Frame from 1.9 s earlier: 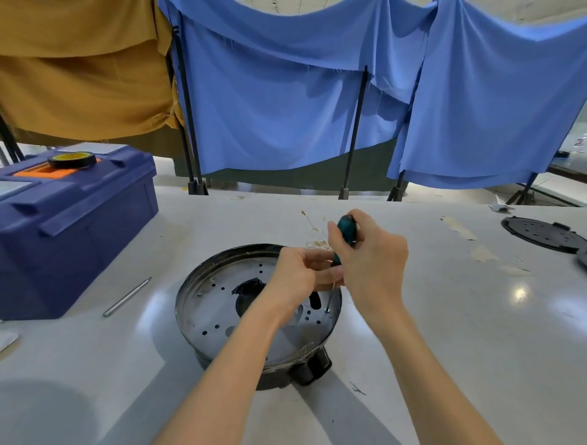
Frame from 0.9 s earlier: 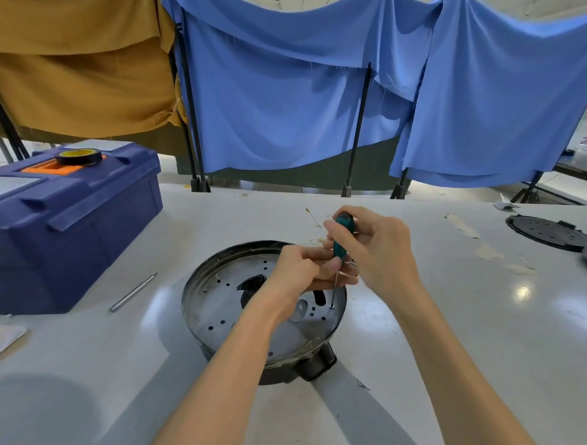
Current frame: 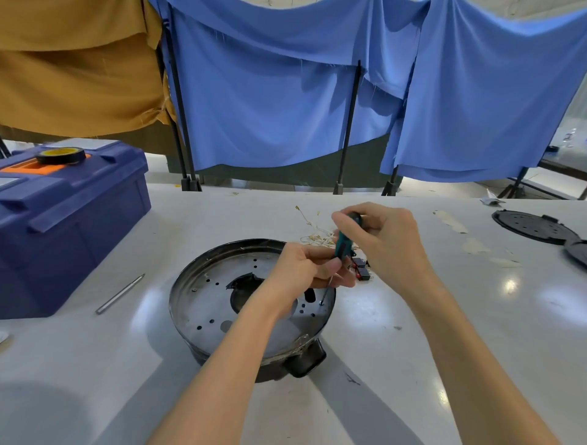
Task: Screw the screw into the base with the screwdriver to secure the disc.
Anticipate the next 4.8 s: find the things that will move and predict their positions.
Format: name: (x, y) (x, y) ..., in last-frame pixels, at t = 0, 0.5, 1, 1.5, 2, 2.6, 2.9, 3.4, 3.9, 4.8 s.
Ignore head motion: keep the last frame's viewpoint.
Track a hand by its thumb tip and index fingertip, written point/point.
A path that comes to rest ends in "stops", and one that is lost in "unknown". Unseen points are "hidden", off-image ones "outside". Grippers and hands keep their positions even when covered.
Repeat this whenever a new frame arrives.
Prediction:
round black base with metal disc: (252, 308) (252, 308) (252, 308) (252, 308) (252, 308) (248, 297) (251, 277) (280, 257) (283, 277) (298, 312)
teal-handled screwdriver: (343, 246) (331, 243) (346, 247) (345, 248) (420, 253) (368, 329) (366, 328) (349, 330) (370, 291) (390, 289)
left hand: (338, 265)/(348, 261) (332, 263)/(343, 257) (337, 266)/(349, 259) (334, 263)/(341, 257) (330, 276)/(294, 312) (327, 298)/(313, 296) (319, 231)/(295, 253) (261, 178)/(272, 198) (222, 231)/(229, 243) (252, 265)/(246, 267)
right hand: (336, 213)/(336, 216) (317, 217)/(329, 214) (331, 213)/(342, 221) (331, 223)/(350, 224) (427, 217)/(419, 222) (344, 298)/(345, 307) (336, 296)/(335, 307) (312, 291)/(311, 306) (355, 293)/(370, 298) (366, 270)/(381, 295)

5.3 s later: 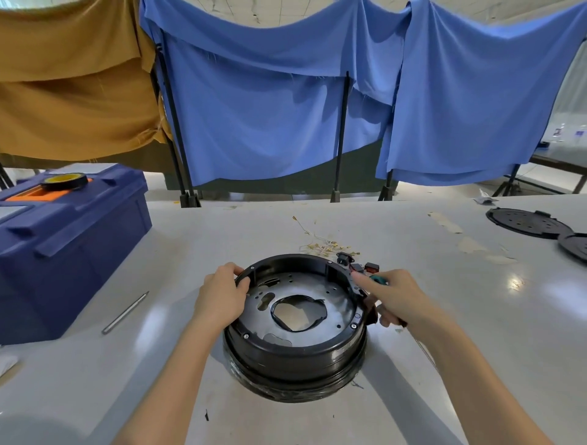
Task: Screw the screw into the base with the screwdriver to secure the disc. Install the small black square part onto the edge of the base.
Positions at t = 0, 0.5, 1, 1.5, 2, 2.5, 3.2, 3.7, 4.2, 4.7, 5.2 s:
round black base with metal disc: (297, 325) (294, 327) (294, 328) (293, 327) (295, 329) (287, 338) (280, 336) stops
teal-handled screwdriver: (389, 295) (421, 267) (440, 278) (425, 301) stops
small black and red square switch: (362, 278) (362, 278) (362, 278) (362, 278) (363, 275) (371, 270) (351, 273) (364, 281) (353, 296) (351, 297) (347, 295)
left hand: (245, 275)/(246, 273) (237, 277)/(238, 274) (235, 281)/(238, 274) (237, 283)/(237, 275) (239, 288)/(238, 274) (224, 290)/(237, 272) (341, 280)/(349, 258) (328, 293)/(328, 285) (338, 305)/(337, 296) (340, 299)/(339, 294) (340, 298)/(339, 292)
right hand: (353, 273)/(362, 294) (430, 251)/(425, 253) (456, 263)/(468, 276) (418, 296)/(434, 302) (347, 273)/(370, 279) (375, 271)/(369, 267) (356, 273)/(346, 266) (368, 289)/(364, 274) (358, 306)/(354, 294) (356, 308)/(354, 295) (350, 301)/(353, 296)

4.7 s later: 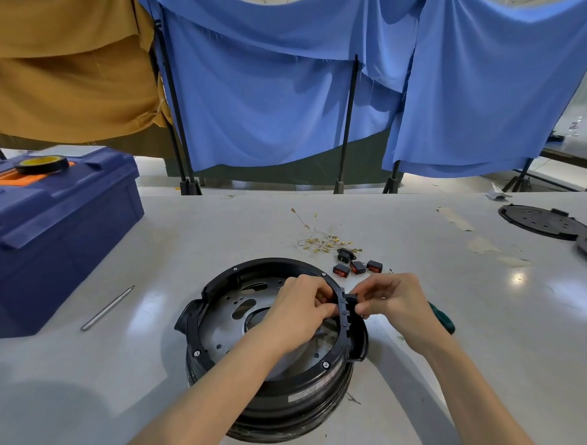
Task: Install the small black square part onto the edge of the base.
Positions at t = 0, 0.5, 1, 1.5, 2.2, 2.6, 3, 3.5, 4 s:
round black base with metal disc: (271, 347) (270, 347) (269, 347) (267, 346) (267, 334) (267, 334) (267, 339) (267, 339) (268, 347)
small black and red square switch: (350, 301) (347, 299) (338, 298) (336, 299) hidden hidden hidden (326, 293) hidden
small black and red square switch: (374, 266) (374, 266) (374, 266) (374, 266) (374, 266) (377, 252) (349, 263) (355, 263) (359, 301)
left hand: (338, 302)/(338, 296) (339, 301)/(337, 294) (336, 299)/(337, 292) (336, 297)/(337, 293) (336, 292)/(341, 265) (331, 283)/(339, 259) (353, 274)/(342, 257) (333, 271)/(337, 269) (336, 319)/(340, 302)
right hand: (356, 312)/(354, 299) (350, 305)/(353, 301) (345, 304)/(343, 298) (342, 303)/(341, 299) (376, 271)/(368, 267) (384, 252)/(376, 251) (353, 266)/(340, 258) (364, 263)/(352, 251) (366, 305)/(361, 298)

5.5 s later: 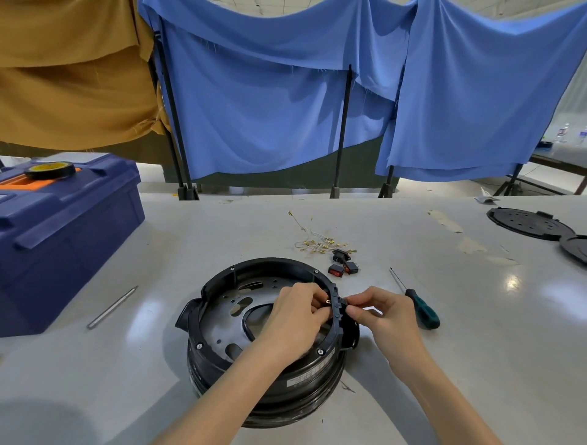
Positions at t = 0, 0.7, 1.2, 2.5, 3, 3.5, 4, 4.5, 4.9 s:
small black and red square switch: (336, 269) (336, 269) (336, 269) (344, 264) (332, 275) (340, 277) (331, 278) (355, 305) (347, 313)
left hand: (335, 303)/(334, 297) (329, 302)/(330, 290) (329, 306)/(331, 294) (326, 281)/(333, 266) (337, 280)/(335, 261) (334, 290)/(338, 275) (336, 282)/(341, 280) (320, 316)/(323, 307) (330, 315)/(330, 311)
right hand: (346, 311)/(345, 307) (342, 309)/(342, 318) (343, 314)/(337, 306) (347, 259)/(341, 262) (341, 260)/(326, 266) (347, 277)/(338, 272) (336, 290)/(331, 272) (356, 309)/(356, 298) (347, 321)/(350, 308)

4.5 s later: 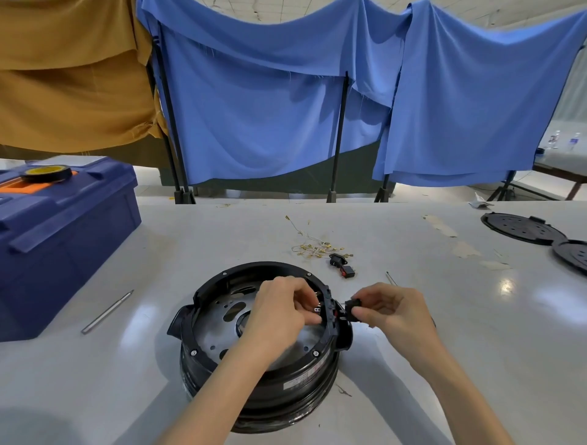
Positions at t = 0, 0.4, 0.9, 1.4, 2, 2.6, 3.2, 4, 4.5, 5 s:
small black and red square switch: (351, 309) (344, 317) (342, 319) (340, 319) (340, 319) (337, 318) (333, 319) hidden hidden hidden
small black and red square switch: (347, 271) (347, 271) (347, 271) (347, 271) (347, 271) (347, 271) (347, 271) (347, 271) (347, 273) (357, 285)
left hand: (317, 321)/(320, 311) (326, 319)/(327, 315) (327, 320)/(331, 318) (326, 325)/(331, 315) (322, 325)/(330, 316) (327, 322)/(328, 318) (322, 318)/(326, 311) (320, 315)/(317, 296) (321, 310)/(327, 286) (321, 311)/(326, 285)
right hand: (353, 313)/(352, 302) (344, 325)/(347, 312) (344, 331)/(346, 316) (342, 331)/(343, 316) (345, 330)/(339, 320) (335, 332)/(340, 314) (350, 330)/(340, 327) (367, 301)/(344, 294) (343, 274)/(346, 274) (364, 285)/(354, 276)

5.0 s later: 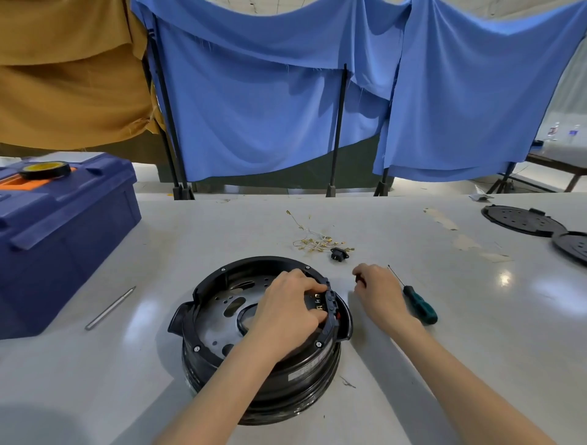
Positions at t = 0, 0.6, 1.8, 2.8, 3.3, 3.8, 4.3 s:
round black base with metal disc: (261, 338) (263, 336) (261, 338) (260, 338) (261, 339) (281, 334) (291, 329)
small black and red square switch: (360, 278) (350, 310) (340, 324) (338, 324) (330, 282) stops
left hand: (324, 304)/(328, 278) (321, 326)/(328, 317) (325, 323)/(328, 316) (314, 311)/(321, 312) (309, 312)/(313, 308) (236, 270)/(227, 246) (256, 282)/(252, 243)
right hand: (366, 278)/(356, 269) (353, 316)/(347, 306) (335, 340)/(343, 322) (349, 327)/(343, 327) (329, 300)/(334, 325) (339, 283)/(335, 287) (358, 302)/(351, 289)

